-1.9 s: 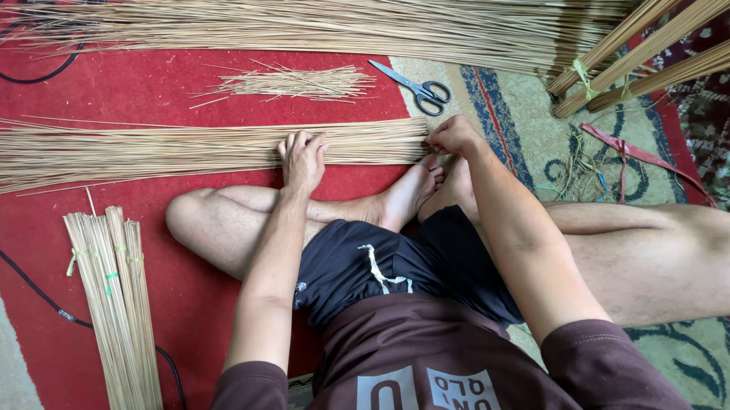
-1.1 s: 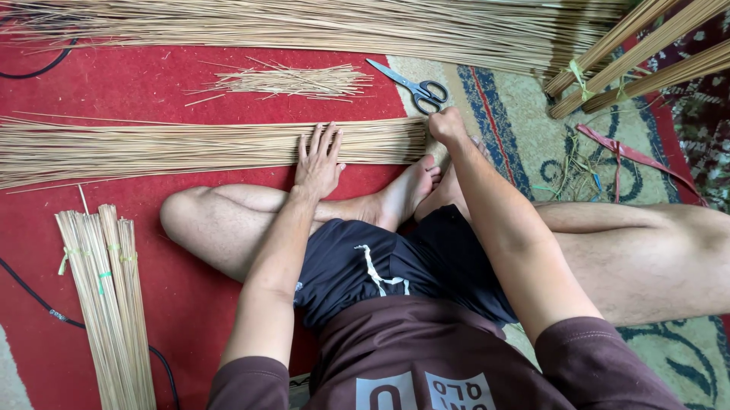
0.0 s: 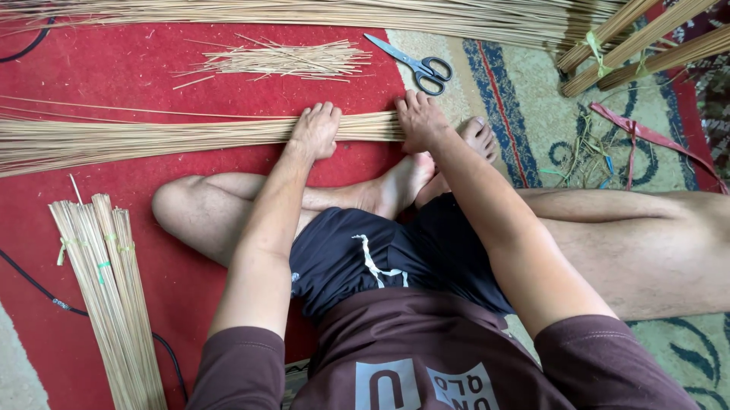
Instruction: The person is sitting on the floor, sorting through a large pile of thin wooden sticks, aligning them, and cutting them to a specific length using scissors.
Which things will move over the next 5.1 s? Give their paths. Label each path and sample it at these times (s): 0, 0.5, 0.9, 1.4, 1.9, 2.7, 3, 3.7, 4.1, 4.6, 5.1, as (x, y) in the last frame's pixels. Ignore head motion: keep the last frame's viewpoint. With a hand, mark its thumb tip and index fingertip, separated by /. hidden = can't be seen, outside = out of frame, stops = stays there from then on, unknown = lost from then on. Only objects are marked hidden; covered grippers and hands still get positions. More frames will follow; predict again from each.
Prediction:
bundle of long thin sticks: (208, 136) (205, 136) (198, 126) (184, 151) (200, 147) (198, 146) (199, 156) stops
left hand: (330, 145)/(333, 117) (327, 140)/(335, 121) (329, 135)/(336, 110) (333, 139)/(339, 115) (346, 139)/(353, 119) (348, 146)/(352, 108) (336, 159)/(325, 120) (343, 167)/(329, 123) stops
right hand: (406, 151)/(403, 100) (407, 142)/(404, 118) (400, 132)/(395, 117) (407, 66)/(398, 70) (422, 60)/(388, 81) (399, 134)/(392, 119) (398, 143)/(393, 122) (400, 162)/(400, 110) (438, 117)/(433, 109) (427, 114)/(422, 108) (430, 116)/(421, 111)

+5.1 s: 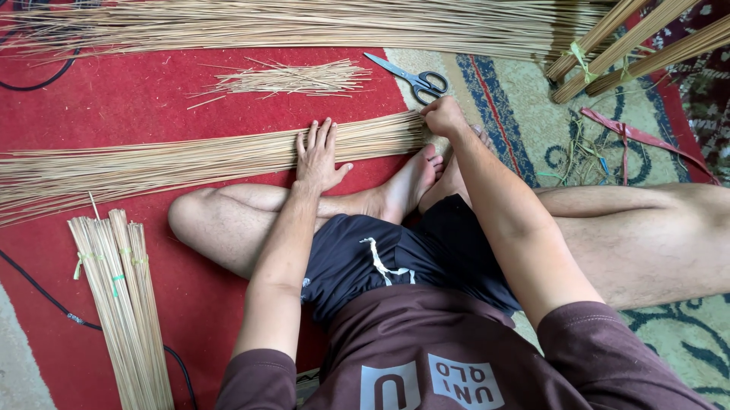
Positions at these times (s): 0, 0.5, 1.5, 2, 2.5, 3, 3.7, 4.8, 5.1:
right hand: (429, 118)/(420, 114) (432, 118)/(421, 117) (433, 126)/(428, 137) (430, 130)/(425, 143) (429, 133)/(424, 144) (428, 134)/(422, 143) (433, 120)/(425, 114) (424, 112)/(423, 107) (426, 109)/(425, 103)

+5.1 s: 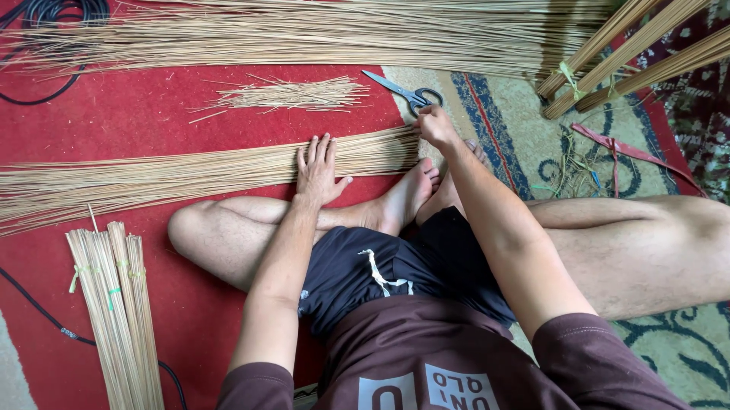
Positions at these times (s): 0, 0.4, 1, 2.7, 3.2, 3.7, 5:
small pile of short stick offcuts: (293, 95) (293, 95) (293, 95) (271, 81) (276, 90) (273, 94) (280, 100)

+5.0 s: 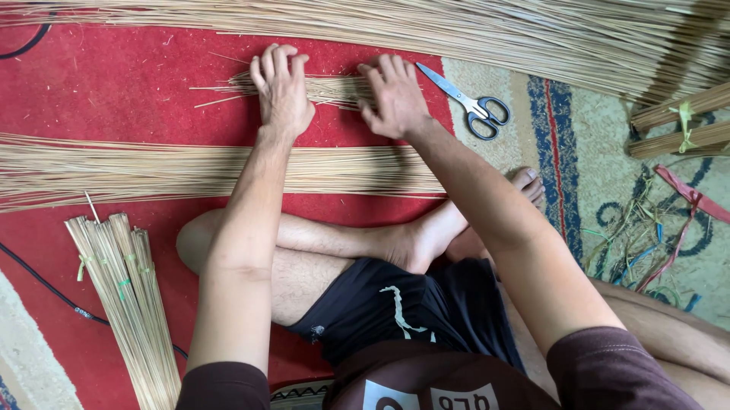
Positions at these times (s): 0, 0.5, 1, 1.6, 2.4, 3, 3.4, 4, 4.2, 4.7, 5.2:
single long thin stick: hidden hidden hidden hidden (354, 139) (311, 172) (264, 147) (250, 142) (252, 142) hidden hidden
left hand: (293, 96)/(303, 61) (381, 73)/(397, 48) (433, 90)/(439, 73) (432, 110)/(438, 95) (416, 141)/(416, 137) (386, 173)/(383, 172) (353, 146)/(349, 143) (380, 151)/(377, 150) stops
right hand: (367, 100)/(366, 65) (470, 66)/(470, 49) (470, 58)/(472, 55) (476, 66)/(478, 67) (431, 147)/(438, 149) (417, 180)/(426, 178) (480, 161)/(487, 157) (464, 159)/(464, 153) stops

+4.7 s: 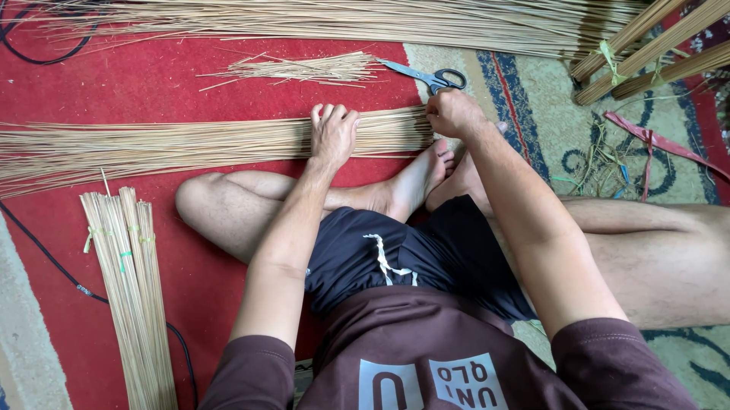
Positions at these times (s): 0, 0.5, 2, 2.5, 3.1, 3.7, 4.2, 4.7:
single long thin stick: hidden hidden hidden hidden (249, 121) (241, 130) (206, 112) (242, 116)
single long thin stick: hidden hidden hidden hidden (249, 123) (241, 132) (203, 113) (208, 128)
left hand: (357, 122)/(355, 120) (356, 124)/(357, 121) (355, 131)/(355, 123) (355, 127)/(355, 124) (342, 101)/(347, 98) (344, 98)/(351, 100) (357, 113)/(363, 111) (343, 113)/(339, 114)
right hand: (429, 120)/(430, 116) (430, 116)/(432, 113) (435, 119)/(435, 117) (432, 120)/(434, 115) (433, 82)/(434, 72) (434, 75)/(440, 60) (395, 110)/(393, 102) (419, 115)/(421, 116)

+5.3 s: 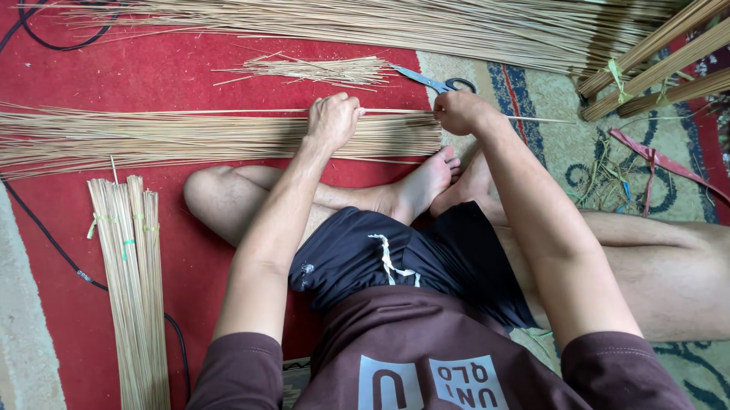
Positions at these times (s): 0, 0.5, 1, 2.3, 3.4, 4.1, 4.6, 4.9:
black-handled scissors: (437, 85) (437, 85) (437, 85) (437, 85) (437, 85) (447, 78) (423, 66) (367, 80)
single long thin stick: (314, 110) (371, 106) (396, 117) (429, 132) (422, 134) (407, 141) (410, 146) (407, 148)
left hand: (359, 111)/(355, 113) (366, 108)/(364, 109) (383, 117)/(382, 117) (379, 114)/(382, 113) (330, 81)/(334, 71) (342, 96)/(349, 89) (348, 96)/(357, 91) (350, 99)/(359, 95)
right hand: (434, 116)/(436, 118) (435, 118)/(438, 119) (413, 127)/(416, 130) (429, 133)/(426, 138) (424, 136)/(416, 142) (469, 95)/(481, 90) (436, 101)/(468, 80) (397, 105)/(423, 79)

